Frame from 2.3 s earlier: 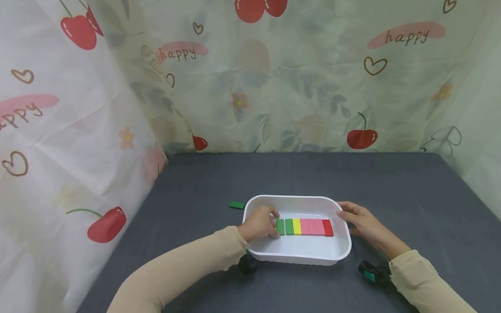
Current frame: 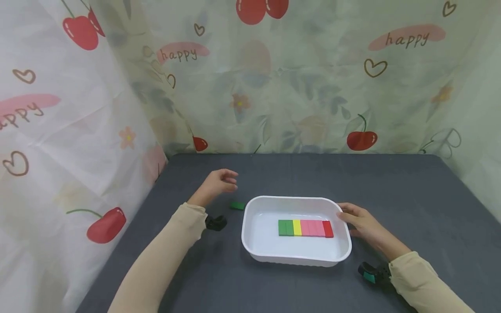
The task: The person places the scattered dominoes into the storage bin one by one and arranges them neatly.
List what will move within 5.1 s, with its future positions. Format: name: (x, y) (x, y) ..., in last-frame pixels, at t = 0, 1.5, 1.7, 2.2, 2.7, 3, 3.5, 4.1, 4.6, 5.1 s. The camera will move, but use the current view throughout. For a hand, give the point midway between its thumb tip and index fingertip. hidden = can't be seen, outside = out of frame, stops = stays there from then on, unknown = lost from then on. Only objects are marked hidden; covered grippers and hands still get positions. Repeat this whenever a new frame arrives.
green domino: (237, 206) (239, 211) (239, 211) (239, 211) (236, 206) (240, 188) (268, 195) (286, 216) (281, 222) (277, 224)
left hand: (238, 181) (231, 213) (234, 208) (237, 209) (236, 204) (239, 188) (265, 196) (283, 216) (279, 221) (273, 223)

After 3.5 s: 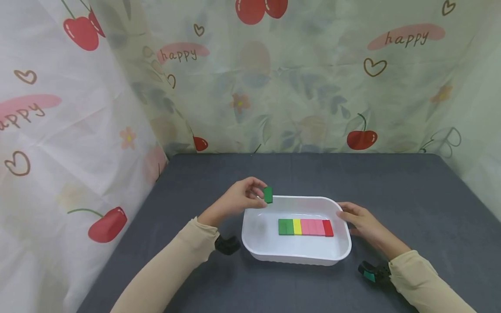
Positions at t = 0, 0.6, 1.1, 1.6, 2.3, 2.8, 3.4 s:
green domino: (268, 195) (286, 216) (281, 221) (277, 223) stops
left hand: (265, 195) (283, 216) (279, 220) (273, 222) (269, 227) stops

